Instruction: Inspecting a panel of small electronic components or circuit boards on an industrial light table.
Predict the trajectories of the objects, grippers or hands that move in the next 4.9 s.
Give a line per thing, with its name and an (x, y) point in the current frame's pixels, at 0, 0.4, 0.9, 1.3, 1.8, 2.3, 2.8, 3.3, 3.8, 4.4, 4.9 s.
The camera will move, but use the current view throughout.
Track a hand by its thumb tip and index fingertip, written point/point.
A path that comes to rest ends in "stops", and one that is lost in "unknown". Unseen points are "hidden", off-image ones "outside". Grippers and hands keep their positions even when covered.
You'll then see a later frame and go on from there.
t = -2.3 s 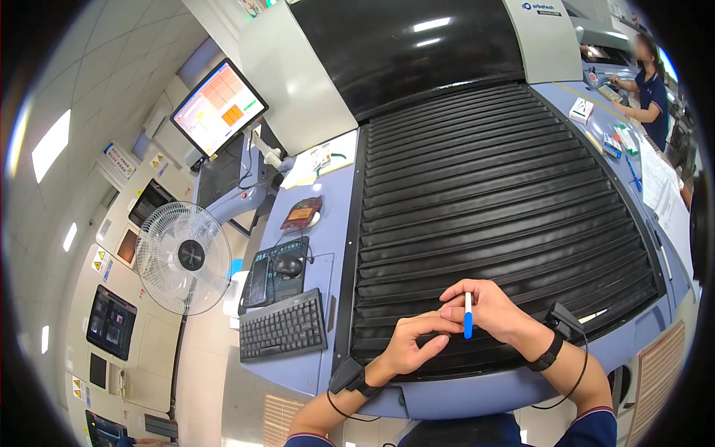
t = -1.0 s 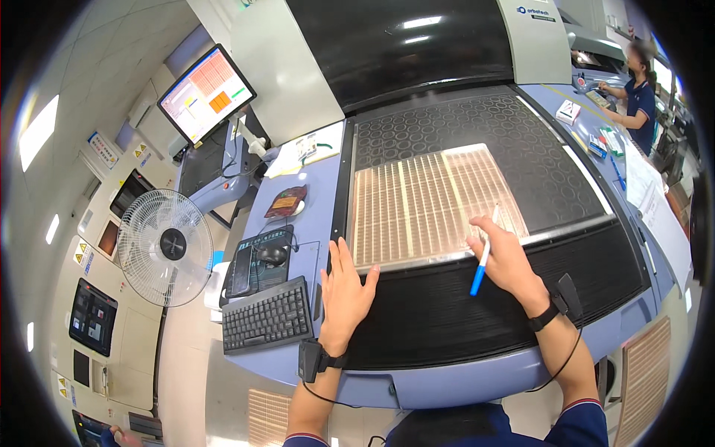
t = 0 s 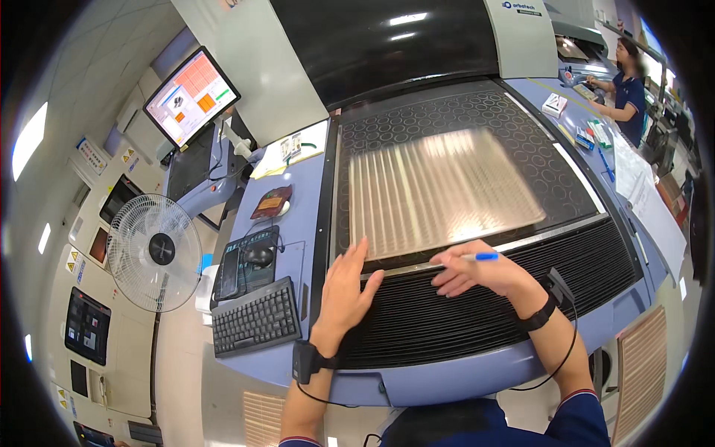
white pen with blue cap: (466, 258) (464, 267) (452, 274) (446, 275) (452, 278) (465, 280) (464, 289) (474, 277) (479, 275) (489, 278) (499, 252)
copper circuit panel: (441, 192) (428, 207) (420, 208) (426, 206) (427, 205) (427, 205) (427, 205) hidden hidden hidden hidden
left hand: (383, 277)/(364, 245) (376, 282)/(357, 260) (358, 274)/(343, 273) (252, 340)/(236, 335) (353, 325)/(308, 280) (455, 353)/(473, 320) (459, 365)/(479, 328) (452, 357)/(472, 321) (456, 359)/(480, 324) (459, 358)/(484, 320) (470, 342)/(487, 310)
right hand: (448, 249)/(439, 259) (452, 264)/(460, 247) (439, 273)/(449, 254) (434, 270)/(438, 245) (421, 274)/(413, 268) (431, 284)/(424, 289) (430, 292)/(420, 301) (436, 282)/(429, 287) (440, 286)/(433, 289) (444, 288)/(434, 291) (471, 257)/(464, 255)

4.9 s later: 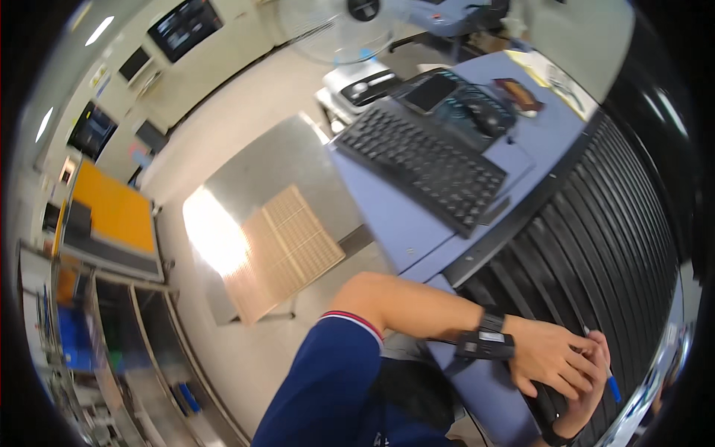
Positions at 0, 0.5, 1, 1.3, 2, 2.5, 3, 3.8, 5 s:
white pen with blue cap: (604, 367) (609, 370) (598, 367) (585, 362) (582, 360) (583, 353) (582, 356) (590, 358) (610, 357)
left hand: (532, 391)/(572, 392) (540, 394)/(571, 395) (522, 385)/(558, 387) (518, 376)/(544, 380) (519, 366)/(539, 373) (512, 372)/(544, 371) (511, 367)/(556, 365) (510, 366)/(551, 353) (569, 253)/(589, 228)
right hand: (595, 346)/(590, 335) (611, 355)/(602, 338) (584, 341)/(574, 335) (578, 336)/(569, 331) (579, 333)/(569, 329) (580, 330)/(567, 326) (580, 334)/(568, 329) (590, 334)/(581, 325) (611, 328)/(605, 321)

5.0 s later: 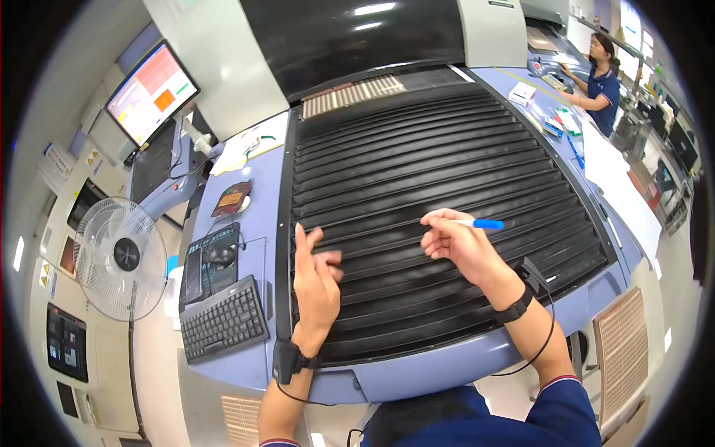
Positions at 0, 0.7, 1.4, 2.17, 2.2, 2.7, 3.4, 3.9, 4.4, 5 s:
white pen with blue cap: (469, 222) (440, 234) (494, 353) (509, 342) (507, 343) (511, 343) (535, 327) (553, 320) stops
copper circuit panel: (353, 96) (353, 96) (341, 311) (370, 318) (370, 319) (371, 317) (375, 319) (178, 412) (258, 438) (259, 433)
left hand: (319, 257)/(306, 228) (327, 260)/(294, 235) (294, 371)/(269, 342) (276, 396)/(248, 371) (276, 397)/(247, 371) (274, 397)/(245, 373) (278, 397)/(252, 372) outside outside outside/(308, 445)
right hand: (433, 217)/(423, 223) (422, 236)/(429, 204) (472, 349)/(459, 301) (472, 332)/(472, 335) (469, 333)/(469, 335) (469, 337)/(470, 341) (490, 332)/(490, 341) (532, 313)/(525, 322) stops

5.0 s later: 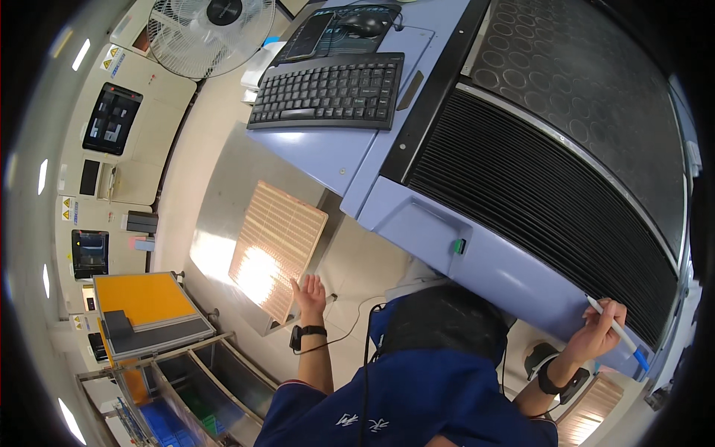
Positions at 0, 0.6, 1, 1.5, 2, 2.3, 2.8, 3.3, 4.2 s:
white pen with blue cap: (618, 331) (584, 421) (545, 415) outside hidden (672, 328) (574, 166) (565, 176) (574, 190)
copper circuit panel: (590, 410) (590, 410) (579, 419) hidden hidden hidden (574, 87) (576, 84) (595, 29)
left hand: (289, 278)/(308, 274) (301, 262)/(299, 253) (348, 219)/(349, 201) (337, 207)/(345, 181) (330, 186)/(344, 164) (332, 191)/(344, 169) (340, 194)/(354, 175) (298, 143)/(304, 131) (549, 134)/(553, 123)
right hand: (613, 306)/(602, 309) (592, 404)/(597, 403) (545, 415)/(556, 420) unknown

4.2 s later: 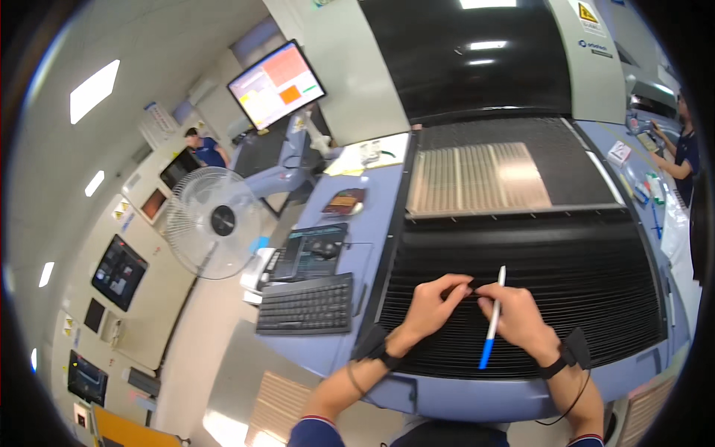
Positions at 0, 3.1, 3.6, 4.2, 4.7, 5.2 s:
white pen with blue cap: (494, 317) (490, 333) (502, 333) (485, 338) (508, 308) (507, 316)
right hand: (481, 303)/(480, 291) (476, 329)/(471, 318) (485, 326)/(481, 316) (473, 326)/(473, 314) (495, 292)/(495, 282) (495, 302)/(492, 291)

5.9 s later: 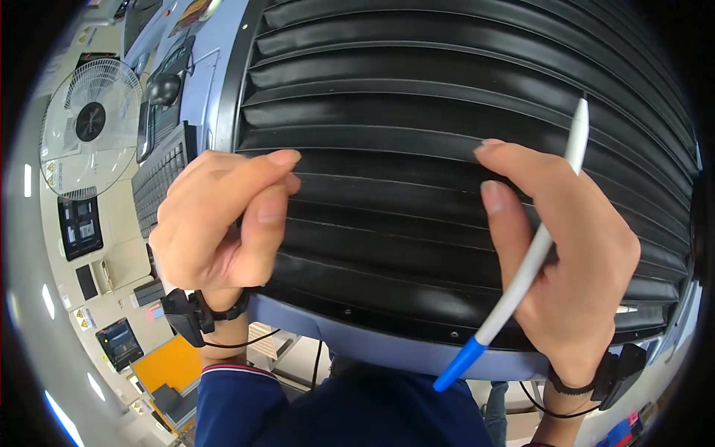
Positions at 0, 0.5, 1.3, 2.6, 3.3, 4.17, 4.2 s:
white pen with blue cap: (536, 251) (547, 260) (598, 224) (537, 149) hidden (531, 152) (533, 157)
left hand: (274, 180)/(279, 149) (248, 183)/(247, 144) (226, 164)/(235, 134) (315, 110)/(274, 74) (404, 194)/(358, 64) (323, 116)/(288, 73) (323, 119)/(288, 76)
right hand: (502, 196)/(496, 168) (514, 191)/(508, 161) (596, 113)/(593, 86) (513, 128)/(526, 89) unknown

